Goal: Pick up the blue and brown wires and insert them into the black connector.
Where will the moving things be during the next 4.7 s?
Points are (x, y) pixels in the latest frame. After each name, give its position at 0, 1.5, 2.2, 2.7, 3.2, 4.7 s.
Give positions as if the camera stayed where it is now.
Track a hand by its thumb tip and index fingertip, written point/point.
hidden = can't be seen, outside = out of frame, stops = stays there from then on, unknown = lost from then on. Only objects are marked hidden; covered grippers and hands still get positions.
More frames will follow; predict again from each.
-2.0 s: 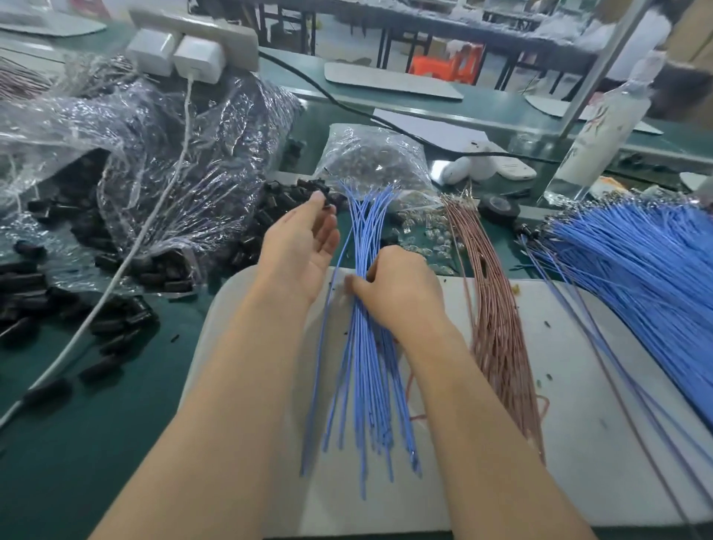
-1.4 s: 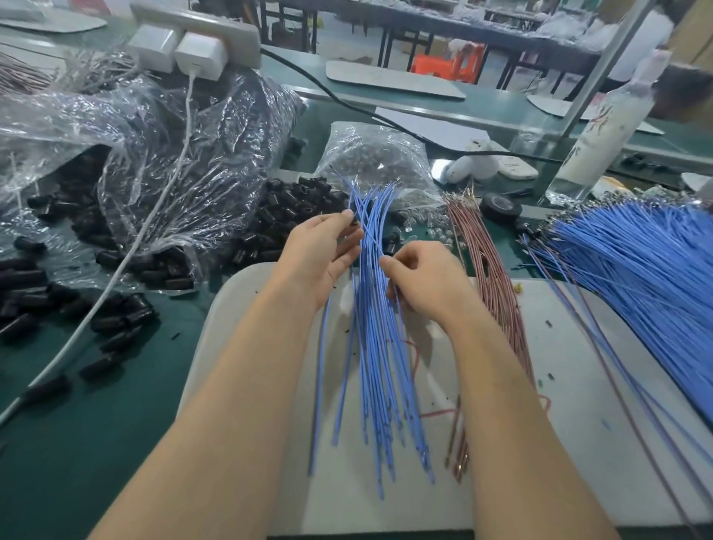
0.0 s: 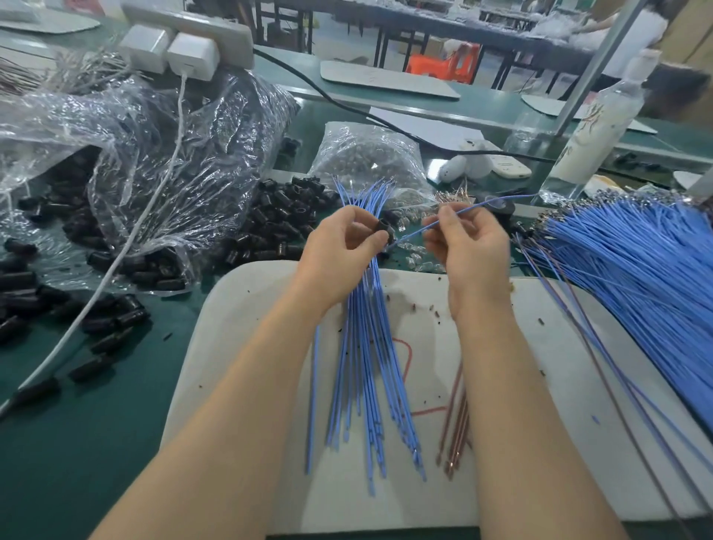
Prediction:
black connector: (382, 230) (403, 232) (380, 217) (364, 206) (376, 209) (359, 205)
blue wire: (462, 212) (473, 203) (405, 309) (359, 381) (372, 390) (387, 376)
left hand: (384, 233)/(379, 230) (403, 239)/(411, 231) (355, 202)/(370, 216) (365, 211)/(373, 207) (378, 213)/(376, 204) (367, 202)/(365, 201)
right hand: (444, 208)/(441, 208) (439, 191)/(435, 205) (330, 244)/(324, 227) (366, 237)/(368, 244) (368, 241)/(365, 249) (362, 243)/(357, 251)

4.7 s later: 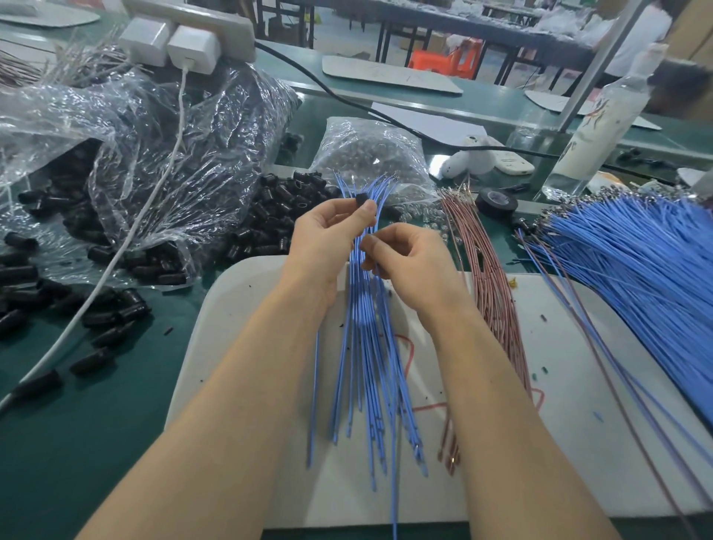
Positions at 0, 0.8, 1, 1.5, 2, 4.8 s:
black connector: (362, 200) (342, 196) (351, 199) (433, 236) (407, 223) (358, 195)
blue wire: (390, 373) (317, 366) (318, 371) (365, 389) (350, 393) (342, 377)
brown wire: hidden (469, 334) (469, 333) (492, 185) (463, 206) (353, 377)
left hand: (370, 197)/(368, 196) (349, 195)/(356, 211) (355, 199)/(360, 211) (433, 241)/(439, 246) (407, 232)/(414, 238) (362, 199)/(368, 207)
right hand: (365, 238)/(360, 247) (453, 262)/(465, 264) (465, 264)/(469, 264) (476, 201)/(478, 204) (458, 204)/(437, 211) (365, 221)/(358, 233)

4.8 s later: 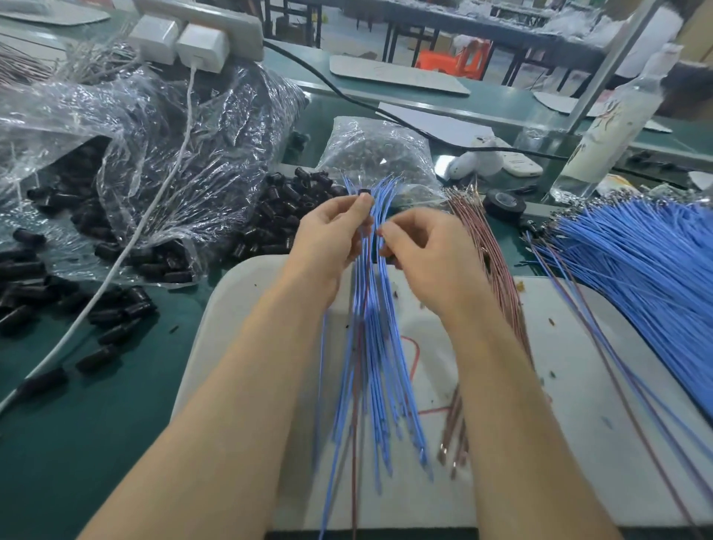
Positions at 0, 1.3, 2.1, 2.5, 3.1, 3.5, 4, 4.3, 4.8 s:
black connector: (364, 195) (373, 192) (366, 201) (365, 203) (370, 207) stops
blue wire: (345, 379) (343, 377) (327, 364) (328, 354) (328, 356) (326, 358) stops
brown wire: (356, 379) (356, 383) (365, 360) (367, 357) (364, 359) (367, 363) stops
left hand: (368, 199)/(374, 207) (375, 194)/(379, 196) (370, 210)/(380, 193) (370, 210)/(378, 194) (372, 215)/(381, 198) (370, 217)/(380, 200) (373, 219)/(385, 201) stops
right hand: (371, 221)/(364, 234) (357, 260)/(363, 272) (428, 221)/(426, 205) (459, 213)/(432, 197) (451, 214)/(427, 208) (413, 234)/(416, 239) (433, 225)/(421, 219) (406, 235)/(404, 231) (435, 210)/(418, 208)

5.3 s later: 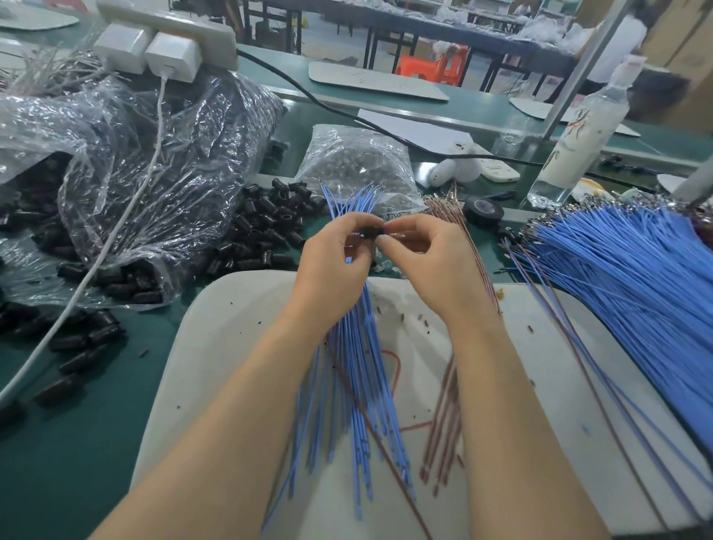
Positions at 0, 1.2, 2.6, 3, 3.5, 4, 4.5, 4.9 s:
black connector: (371, 233) (365, 241) (375, 250) (375, 252) (360, 234) (369, 240) (375, 251) (364, 241)
blue wire: (308, 406) (301, 427) (294, 417) (289, 421) (288, 422) (286, 426) (279, 433) (281, 435)
brown wire: (353, 397) (332, 399) (310, 406) (296, 404) (293, 439) (290, 483) (269, 486) (266, 496)
small clear bulb with metal leads: (384, 230) (383, 233) (388, 242) (386, 245) (379, 233) (381, 233) (384, 238) (444, 239)
left hand: (365, 242)/(387, 222) (355, 246)/(360, 245) (379, 258)/(379, 249) (377, 258)/(381, 249) (358, 242)/(364, 230) (366, 247)/(374, 238) (381, 258)/(381, 254) (368, 246)/(369, 240)
right hand: (382, 239)/(379, 230) (388, 235)/(382, 226) (392, 246)/(390, 240) (391, 248)/(382, 241) (387, 231)/(379, 222) (387, 231)/(385, 234) (387, 241)/(384, 235) (453, 235)/(452, 227)

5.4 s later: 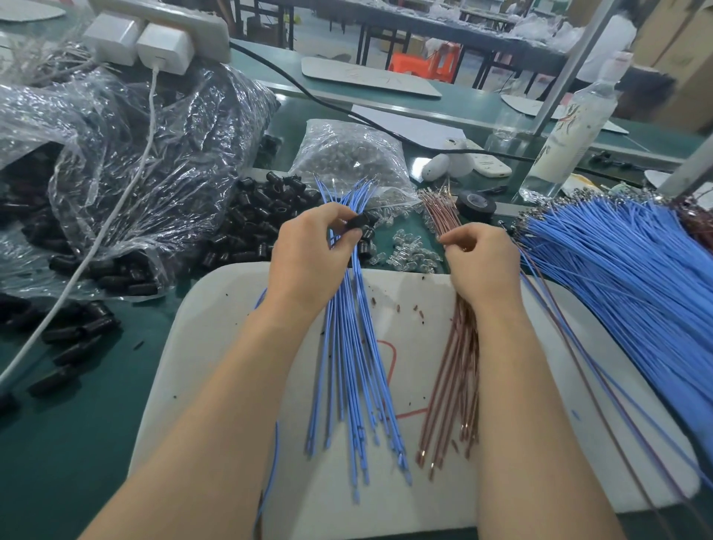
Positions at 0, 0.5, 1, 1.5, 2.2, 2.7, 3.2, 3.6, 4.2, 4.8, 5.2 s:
black connector: (358, 222) (356, 224) (357, 225) (361, 227) (361, 230) (356, 226) (355, 232) (376, 238) (376, 244) (355, 226) (362, 228)
blue wire: (276, 429) (275, 433) (276, 429) (278, 427) hidden hidden hidden (270, 456) (261, 297) (270, 436) (271, 442)
brown wire: (260, 518) (257, 522) (257, 523) (259, 520) (268, 502) (269, 500) (272, 502) (263, 513) (257, 525) (260, 506) (260, 509)
small clear bulb with metal leads: hidden hidden hidden (417, 222) (391, 224) (370, 225) (368, 229) (384, 229) (390, 241) (379, 223) (376, 219)
left hand: (354, 226)/(359, 217) (355, 229)/(358, 218) (359, 228)/(358, 222) (362, 232)/(361, 224) (360, 235)/(358, 221) (351, 226)/(354, 228) (351, 230)/(356, 231) (375, 247)/(378, 236) (372, 251)/(378, 245) (353, 233)/(358, 220) (355, 234)/(365, 226)
right hand: (457, 243)/(440, 234) (409, 252)/(410, 247) (437, 253)/(431, 237) (424, 223)/(420, 213) (367, 222)/(375, 218) (380, 218)/(366, 211) (380, 225)/(369, 219) (393, 226)/(380, 220) (390, 243)/(386, 236) (386, 224)/(377, 214) (383, 216)/(379, 213)

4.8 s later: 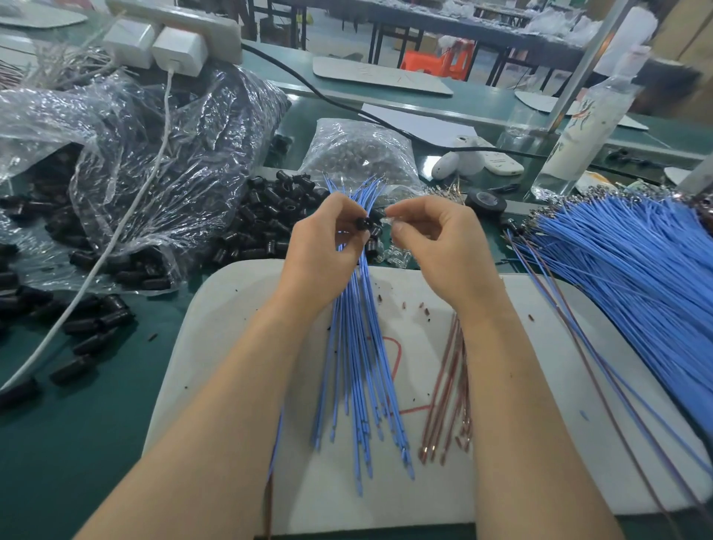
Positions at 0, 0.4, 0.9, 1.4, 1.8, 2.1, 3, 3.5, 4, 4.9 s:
black connector: (363, 224) (370, 226) (371, 226) (359, 218) (363, 204) (390, 181) (378, 211) (364, 223) (364, 231) (379, 236)
blue wire: (278, 429) (279, 434) hidden hidden hidden hidden hidden (288, 294) hidden hidden
brown wire: (269, 495) (268, 498) (269, 500) (269, 503) (311, 394) (336, 329) (300, 410) (298, 430) (301, 433) (283, 464)
small clear bulb with metal leads: (387, 220) (384, 217) (382, 226) (432, 237) hidden hidden (410, 203) (393, 215) (375, 226) (393, 232)
left hand: (362, 231)/(366, 218) (363, 232)/(373, 224) (368, 237)/(376, 224) (362, 223)/(363, 212) (369, 210)/(372, 200) (402, 185)/(396, 183) (370, 217)/(381, 206) (364, 238)/(368, 227) (363, 236)/(363, 232) (374, 244)/(376, 231)
right hand: (394, 222)/(385, 212) (391, 214)/(387, 211) (371, 228)/(372, 219) (443, 246)/(429, 237) (482, 252)/(470, 239) (473, 236)/(458, 221) (419, 214)/(412, 208) (364, 224)/(370, 214) (384, 224)/(377, 217) (401, 230)/(390, 225)

